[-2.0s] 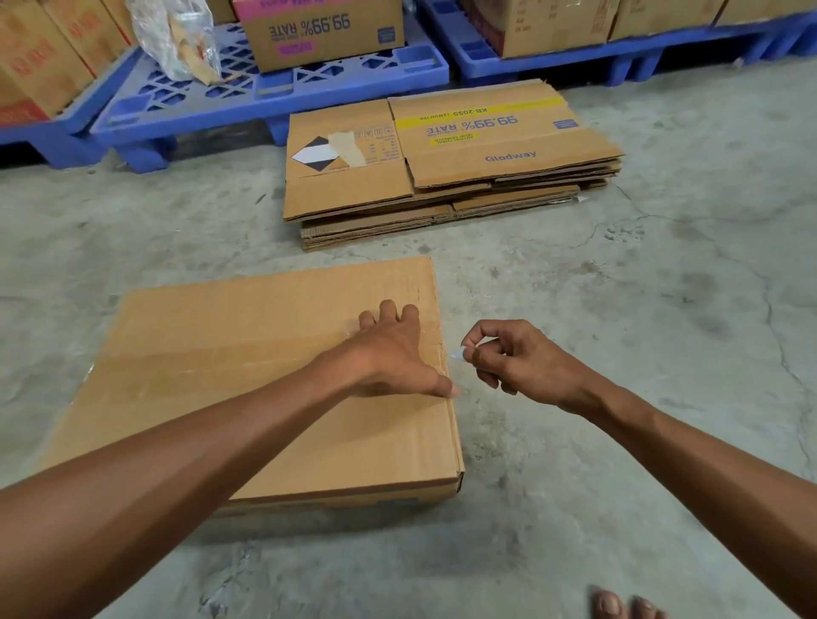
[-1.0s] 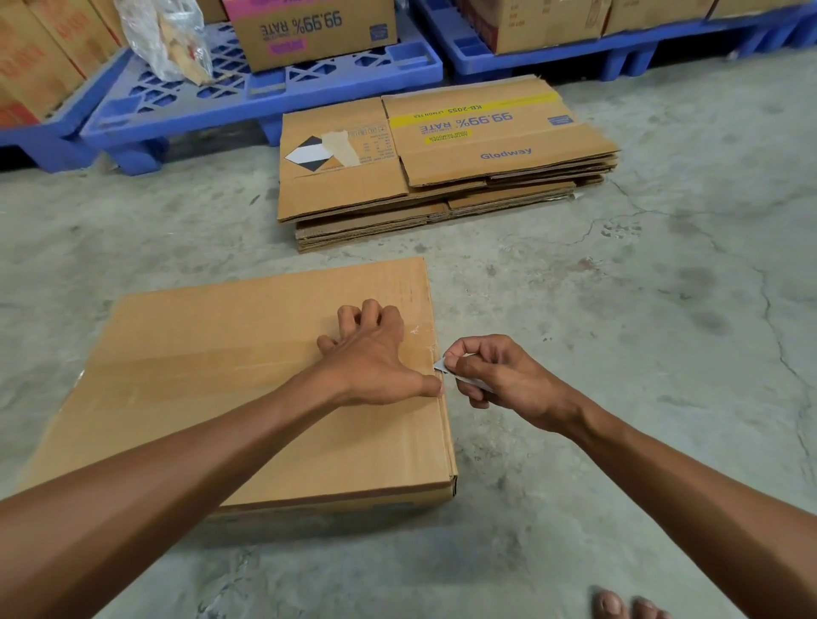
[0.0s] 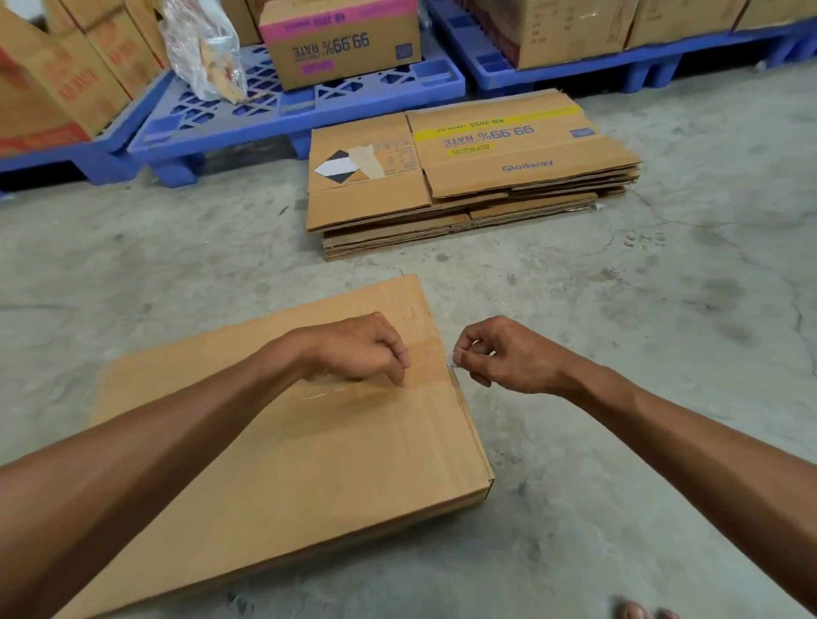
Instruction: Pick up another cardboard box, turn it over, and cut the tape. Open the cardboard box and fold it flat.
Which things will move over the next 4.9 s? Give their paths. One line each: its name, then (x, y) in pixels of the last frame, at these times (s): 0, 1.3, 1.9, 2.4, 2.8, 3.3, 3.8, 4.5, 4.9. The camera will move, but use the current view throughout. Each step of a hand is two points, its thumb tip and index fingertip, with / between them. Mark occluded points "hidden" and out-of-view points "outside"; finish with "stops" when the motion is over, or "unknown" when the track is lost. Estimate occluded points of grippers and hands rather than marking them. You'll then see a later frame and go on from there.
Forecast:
brown KB-2099 cardboard box: (287, 440) (336, 423) (376, 408) (375, 415) (381, 412) (394, 408) (405, 416) (387, 409) (374, 405)
small metal cutter blade: (454, 364) (463, 303) (401, 281) (389, 295) (413, 288) (494, 291) (504, 310) (561, 350) (584, 371)
left hand: (404, 382)/(408, 375) (409, 398)/(375, 392) (439, 358)/(439, 374) (444, 355)/(436, 371) (348, 340)/(327, 377) (335, 305)/(319, 348) (206, 318)/(134, 256) (243, 236)/(247, 228) (253, 223)/(256, 217)
right hand: (452, 352)/(460, 367) (429, 332)/(451, 330) (378, 322)/(402, 304) (369, 346)/(395, 293) (382, 338)/(414, 281) (453, 323)/(518, 304) (471, 335)/(529, 326) (554, 334)/(568, 356) (571, 354)/(579, 364)

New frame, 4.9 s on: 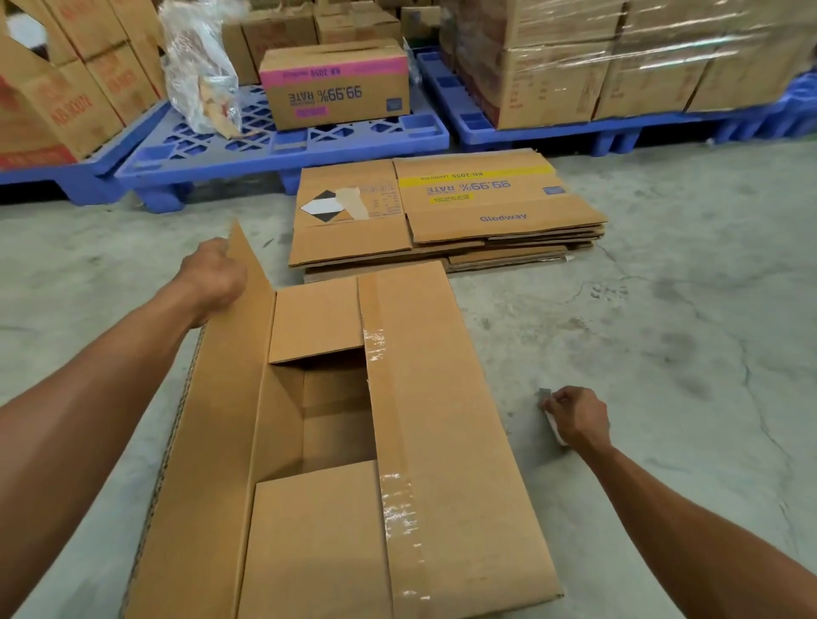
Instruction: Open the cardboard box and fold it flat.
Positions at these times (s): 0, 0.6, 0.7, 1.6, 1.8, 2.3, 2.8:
brown KB-2099 cardboard box: (345, 447) (338, 446) (337, 444) (309, 299) (301, 192) (347, 235) (354, 258)
left hand: (236, 263)/(240, 256) (224, 268)/(223, 252) (215, 270)/(216, 253) (2, 28)/outside outside (137, 268)/(148, 269) (254, 376)/(267, 496)
right hand: (540, 400)/(548, 411) (346, 370)/(404, 311) (360, 382)/(409, 312) (513, 74)/(508, 75) outside (513, 306)/(510, 309) (510, 319)/(510, 325)

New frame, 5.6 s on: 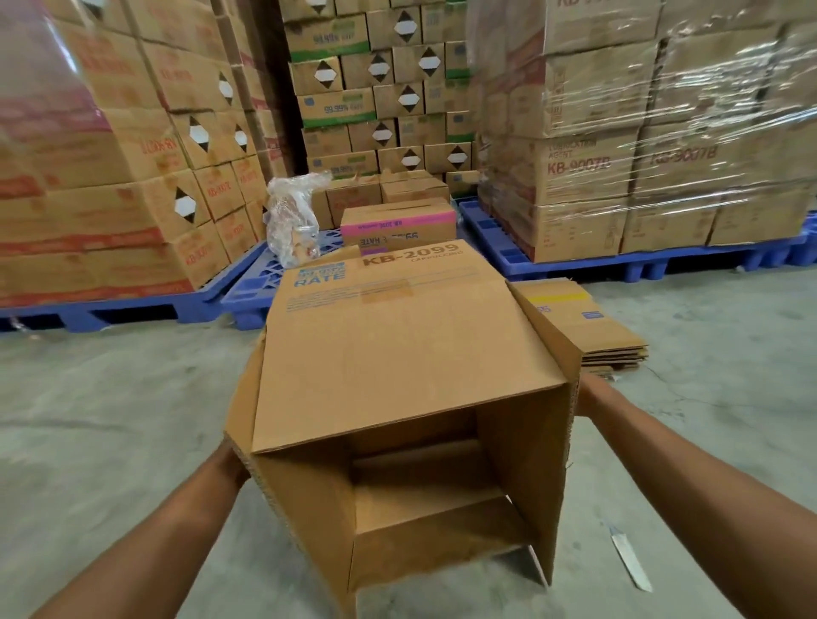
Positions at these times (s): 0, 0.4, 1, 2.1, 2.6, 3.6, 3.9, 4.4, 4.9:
brown KB-2099 cardboard box: hidden hidden (410, 421) (371, 445) (400, 425) hidden hidden (399, 417) (401, 409)

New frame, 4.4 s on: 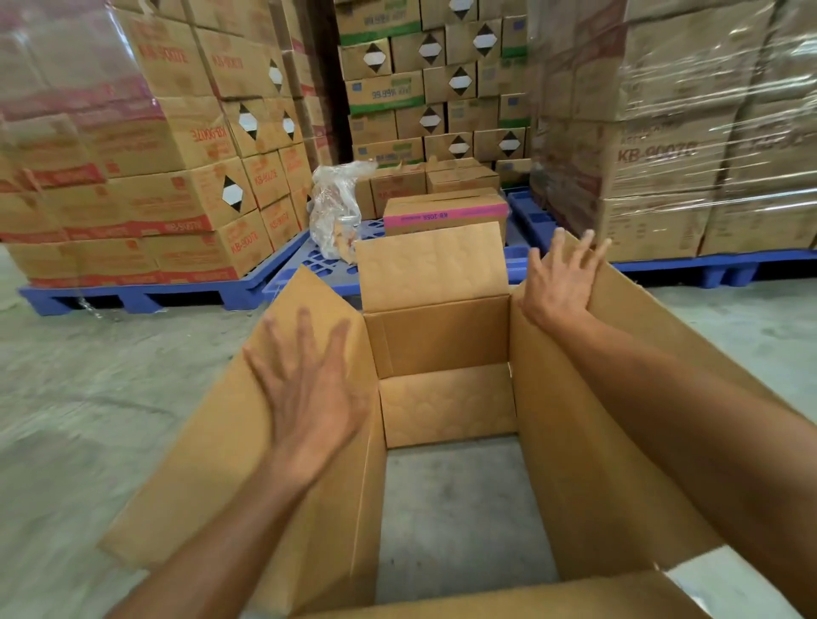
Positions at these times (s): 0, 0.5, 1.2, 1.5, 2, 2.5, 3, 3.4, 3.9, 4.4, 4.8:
brown KB-2099 cardboard box: (440, 440) (444, 436) (452, 407) (463, 583) outside outside outside outside outside outside (514, 591)
left hand: (356, 384)/(333, 311) (311, 352)/(307, 336) (363, 386)/(397, 386) (384, 553)/(401, 556) outside (470, 600)/(462, 544) (458, 613)/(440, 546) (372, 616)/(348, 544) (352, 591)/(298, 530) (359, 562)/(303, 474) (357, 470)/(313, 398)
right hand: (533, 289)/(541, 252) (564, 279)/(572, 242) (656, 314)/(719, 305) (680, 488)/(744, 490) unknown

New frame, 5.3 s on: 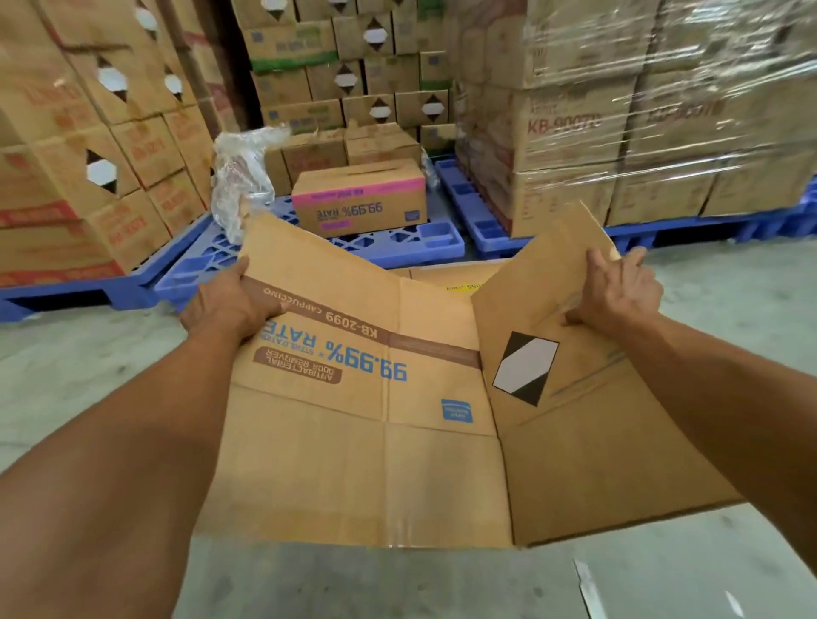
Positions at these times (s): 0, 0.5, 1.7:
brown KB-2099 cardboard box: (447, 396) (478, 282) (441, 321)
left hand: (288, 303)/(241, 257) (330, 225)/(297, 199) (358, 300)/(339, 298)
right hand: (560, 324)/(598, 269) (575, 225)/(607, 185) (514, 283)/(519, 276)

